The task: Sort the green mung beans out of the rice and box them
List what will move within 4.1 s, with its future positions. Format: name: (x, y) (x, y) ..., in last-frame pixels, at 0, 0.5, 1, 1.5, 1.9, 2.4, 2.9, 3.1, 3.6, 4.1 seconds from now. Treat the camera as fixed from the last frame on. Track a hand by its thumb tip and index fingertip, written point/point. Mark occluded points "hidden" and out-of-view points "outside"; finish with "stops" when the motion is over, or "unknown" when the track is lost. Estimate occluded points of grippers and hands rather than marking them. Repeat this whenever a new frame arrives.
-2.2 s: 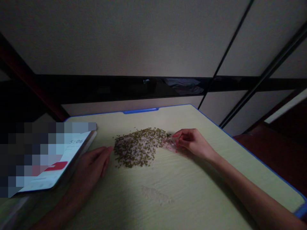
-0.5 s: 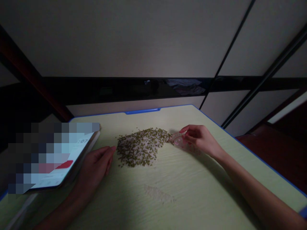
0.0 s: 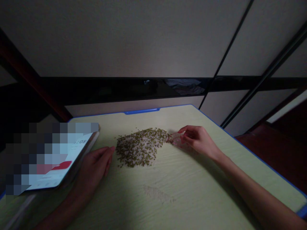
clear pinkish plastic ruler: (181, 141) (180, 142) (178, 142) (178, 143) (178, 142) (179, 142) (176, 147) (177, 149) (177, 149) (178, 147)
right hand: (182, 138)/(177, 136) (182, 139)/(176, 137) (179, 140)/(173, 137) (180, 141)/(177, 140) (180, 140)/(176, 138) (179, 140)/(176, 138) (177, 144)/(174, 141) (176, 147)/(173, 144) (176, 146)/(173, 144) (178, 142)/(175, 140)

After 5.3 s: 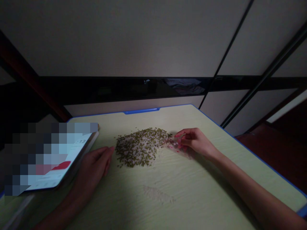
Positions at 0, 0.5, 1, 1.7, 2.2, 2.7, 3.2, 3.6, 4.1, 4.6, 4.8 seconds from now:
clear pinkish plastic ruler: (179, 146) (178, 147) (177, 148) (176, 145) (175, 146) (173, 147) (175, 148) (176, 146) (171, 148) (172, 153) (172, 154)
right hand: (177, 143)/(174, 140) (178, 143)/(175, 141) (178, 144)/(174, 142) (177, 142)/(173, 140) (176, 142)/(172, 141) (174, 144)/(169, 142) (173, 145)/(168, 142) (175, 142)/(169, 139) (169, 144)/(164, 142) (170, 149)/(165, 148) (170, 151)/(165, 149)

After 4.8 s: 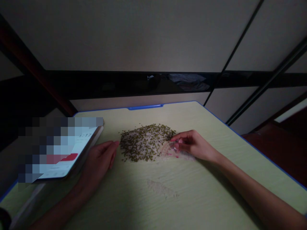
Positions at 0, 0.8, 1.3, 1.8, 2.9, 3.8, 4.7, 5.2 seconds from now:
right hand: (174, 147)/(169, 145) (173, 148)/(167, 146) (175, 146)/(169, 143) (179, 141)/(174, 139) (174, 145)/(169, 143) (172, 150)/(166, 146) (175, 143)/(169, 140) (177, 142)/(171, 139)

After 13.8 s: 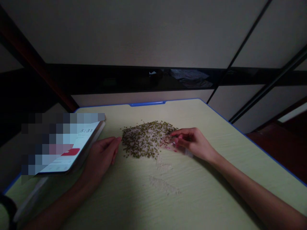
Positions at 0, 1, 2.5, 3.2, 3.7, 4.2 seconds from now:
clear pinkish plastic ruler: (176, 144) (180, 145) (175, 153) (174, 148) (173, 150) (170, 154)
right hand: (175, 141)/(168, 138) (178, 140)/(171, 138) (174, 151)/(167, 148) (173, 147)/(166, 144) (172, 148)/(166, 145) (170, 151)/(164, 149)

